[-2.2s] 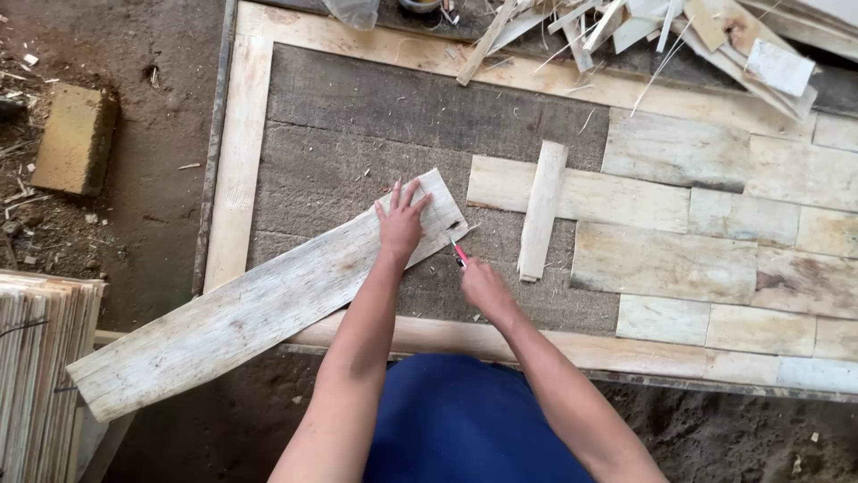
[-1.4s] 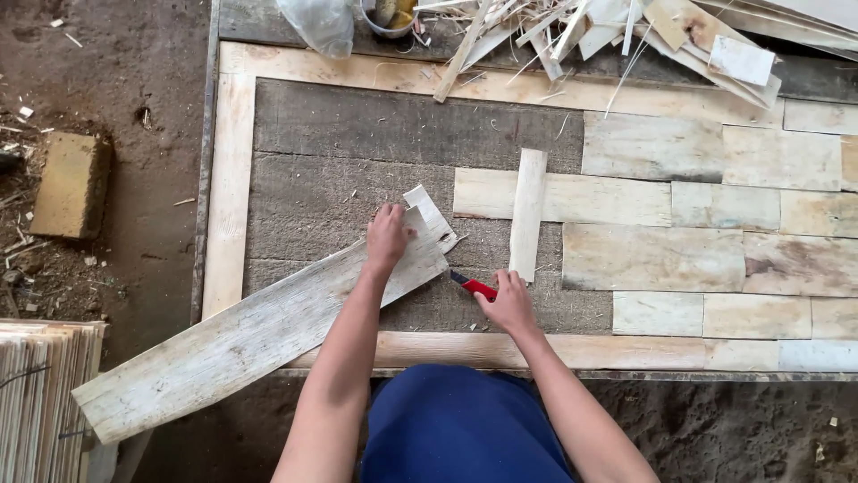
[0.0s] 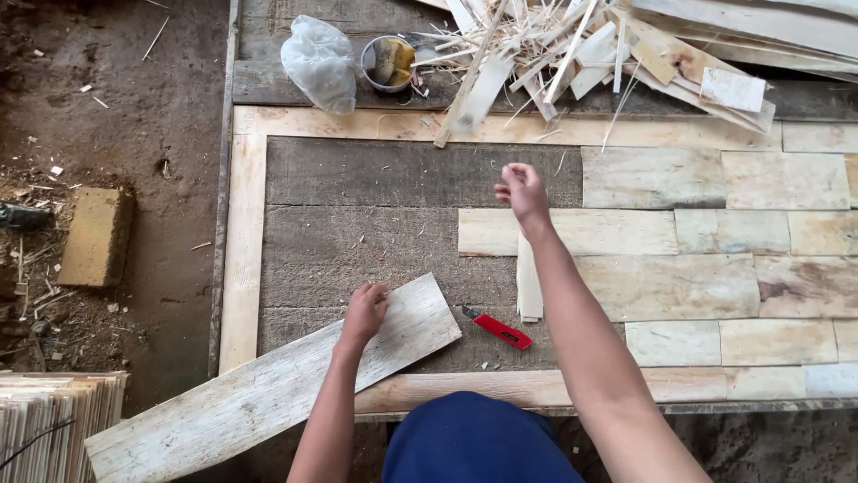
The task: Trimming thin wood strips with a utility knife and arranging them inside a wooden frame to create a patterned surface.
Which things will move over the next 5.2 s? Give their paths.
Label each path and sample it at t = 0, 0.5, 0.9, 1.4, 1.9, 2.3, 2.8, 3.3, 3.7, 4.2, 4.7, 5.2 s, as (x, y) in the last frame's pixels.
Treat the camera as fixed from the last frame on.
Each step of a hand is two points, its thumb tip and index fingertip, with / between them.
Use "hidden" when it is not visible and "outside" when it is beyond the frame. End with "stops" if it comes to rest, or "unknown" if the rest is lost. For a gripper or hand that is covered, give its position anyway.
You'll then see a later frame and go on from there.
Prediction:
long wide veneer sheet: (279, 390) (276, 394) (274, 397) (274, 396) (276, 390) (250, 379) (308, 331) (372, 308) (369, 304) (372, 300) (392, 297) (395, 293)
red utility knife: (500, 329) (500, 329) (500, 329) (500, 329) (488, 320) (503, 313) (509, 306) (572, 310) (563, 316) (566, 317) (594, 318) (596, 319)
narrow wooden straightedge strip: (528, 266) (532, 251) (531, 255) (587, 236) (616, 250) stops
small veneer offcut: (484, 91) (499, 66) stops
left hand: (389, 306)/(389, 292) (417, 369)/(403, 318) (411, 374)/(406, 324) (410, 371)/(405, 323) (401, 370)/(404, 333) (373, 320)/(383, 315) (409, 275)/(419, 268) (407, 343)/(408, 276) (389, 345)/(400, 274) (392, 340)/(406, 270) (413, 333)/(423, 266) (415, 330)/(428, 264)
right hand: (504, 168)/(509, 168) (508, 299)/(534, 295) (516, 315)/(544, 297) (565, 299)/(592, 292) (495, 340)/(501, 323) (498, 330)/(506, 322) (481, 307)/(487, 301) (549, 317)/(554, 313) (545, 327)/(546, 324) (548, 327)/(549, 324) (574, 328)/(574, 323) (576, 332)/(577, 326)

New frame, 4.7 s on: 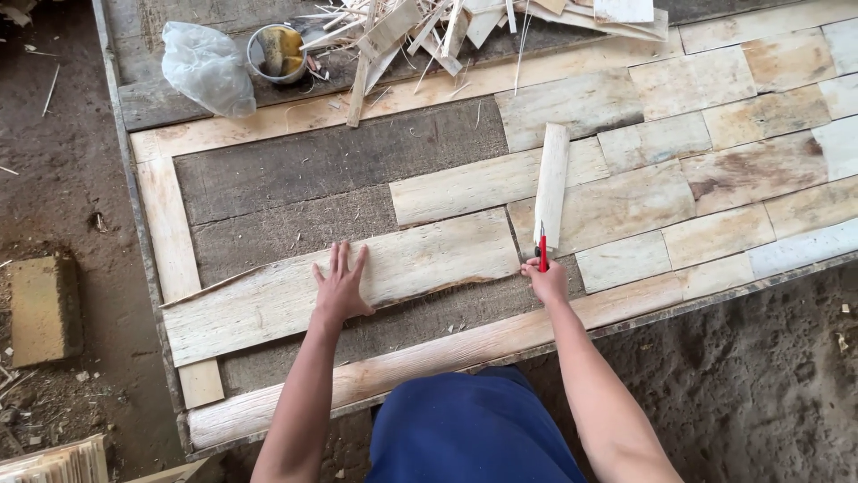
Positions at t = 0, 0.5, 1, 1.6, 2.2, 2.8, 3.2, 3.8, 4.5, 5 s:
red utility knife: (543, 255) (544, 256) (544, 255) (543, 254) (530, 247) (531, 247) (531, 247) (529, 247) (550, 234) (500, 244)
left hand: (372, 314)/(365, 246) (373, 311)/(370, 244) (374, 310)/(372, 244) (371, 311)/(370, 243) (374, 310)/(373, 245) (373, 309)/(372, 245) (373, 309)/(372, 252) (377, 306)/(361, 279) (362, 298)/(344, 258) (359, 295)/(342, 258)
right hand: (526, 270)/(527, 265) (529, 272)/(529, 267) (529, 271)/(529, 266) (529, 269)/(529, 264) (524, 259)/(528, 242) (524, 259)/(527, 242) (523, 258)/(527, 242) (520, 259)/(526, 247) (539, 242)/(537, 250) (487, 250)/(488, 262)

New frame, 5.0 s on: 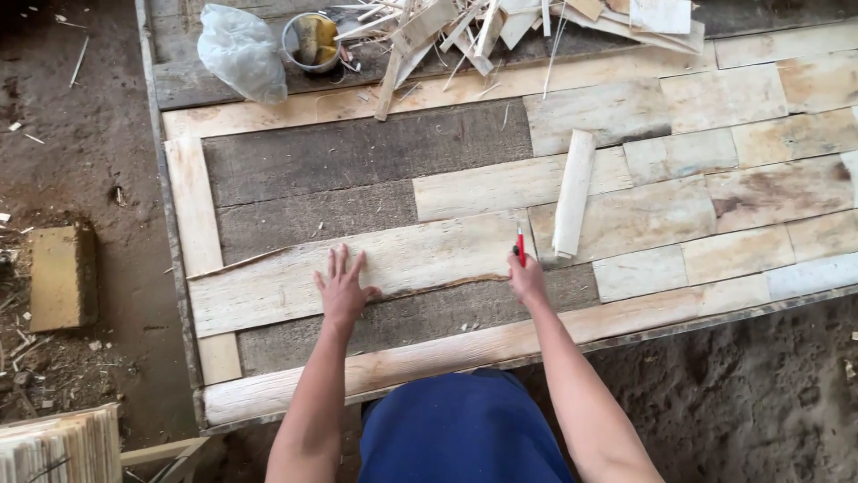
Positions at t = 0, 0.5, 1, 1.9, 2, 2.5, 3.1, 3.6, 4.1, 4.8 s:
red utility knife: (520, 251) (397, 252) (380, 254) (388, 286) (390, 293) (393, 328) (521, 285) (582, 239) (584, 244) (401, 283)
narrow wooden straightedge strip: (574, 193) (574, 193) (574, 193) (574, 193) (574, 193) (574, 193) (574, 193) (573, 191) (576, 192) (375, 243)
left hand: (378, 292)/(365, 254) (367, 291)/(364, 255) (365, 289)/(362, 255) (367, 292)/(363, 255) (366, 292)/(363, 255) (368, 289)/(363, 254) (365, 290)/(361, 254) (366, 290)/(362, 255) (366, 291)/(363, 254) (352, 281)/(354, 264)
right hand: (507, 256)/(507, 268) (389, 259)/(397, 267) (373, 263)/(384, 271) (382, 297)/(390, 305) (383, 302)/(394, 312) (386, 335)/(397, 342) (514, 268)/(512, 276) (552, 243)/(584, 242) (553, 242)/(575, 242) (377, 304)/(403, 293)

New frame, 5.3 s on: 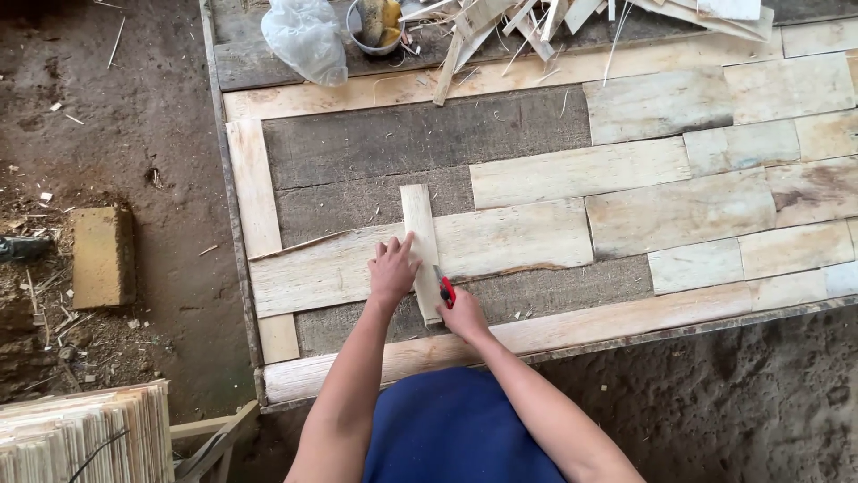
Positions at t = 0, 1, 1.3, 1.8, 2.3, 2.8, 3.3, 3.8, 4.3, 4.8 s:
red utility knife: (446, 293) (466, 291) (466, 291) (465, 291) (465, 291) (464, 291) (465, 292) (464, 290) (461, 283) (449, 237)
left hand: (421, 262)/(412, 236) (430, 273)/(416, 236) stops
right hand: (439, 304)/(446, 302) (449, 305)/(458, 301) (449, 306)/(458, 301) (448, 305)/(456, 300) (449, 304)/(456, 300) (449, 305)/(454, 300) (449, 305)/(454, 300) (450, 304)/(455, 301) (451, 296)/(457, 296) (439, 248)/(448, 253)

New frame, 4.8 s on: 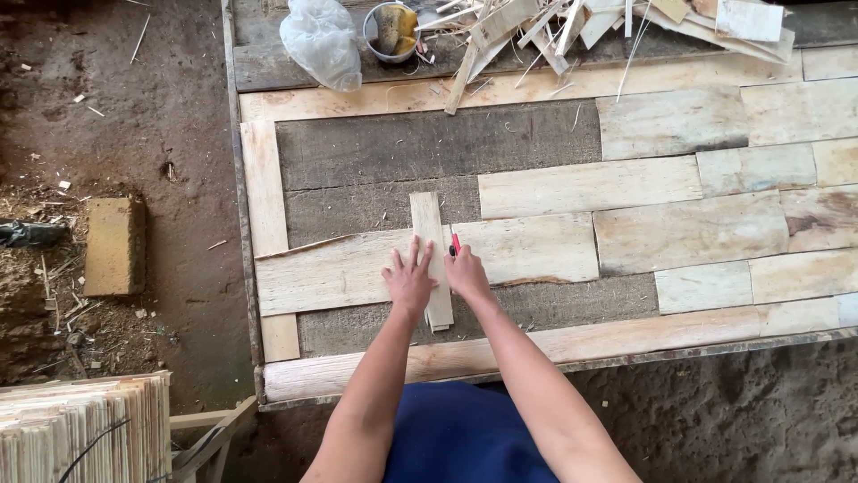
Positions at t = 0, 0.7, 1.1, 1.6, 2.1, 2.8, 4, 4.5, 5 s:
red utility knife: (456, 247) (468, 273) (468, 273) (468, 274) (468, 273) (460, 254) (453, 302) (467, 290) (460, 243)
right hand: (445, 258)/(454, 263) (457, 291)/(465, 286) (451, 297)/(461, 289) (449, 298)/(462, 289) (450, 297)/(461, 288) (453, 264)/(458, 271) (445, 309)/(452, 321) (455, 298)/(463, 307) (456, 252)/(461, 260)

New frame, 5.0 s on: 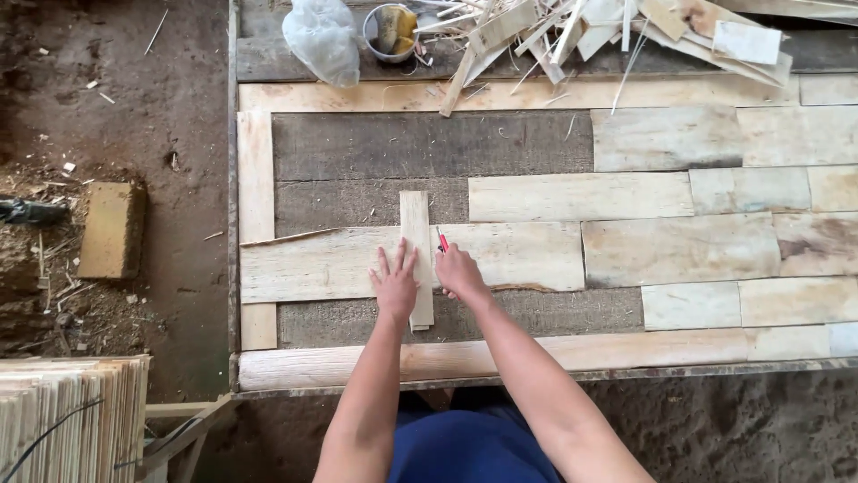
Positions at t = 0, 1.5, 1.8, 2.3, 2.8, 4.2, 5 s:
red utility knife: (444, 246) (433, 300) (432, 319) (447, 293) (435, 245) (433, 317) (481, 319)
right hand: (439, 253)/(445, 263) (424, 307)/(431, 320) (422, 326)/(432, 337) (436, 287)/(440, 300) (429, 251)/(435, 263) (425, 324)/(434, 337) (470, 318)/(470, 329)

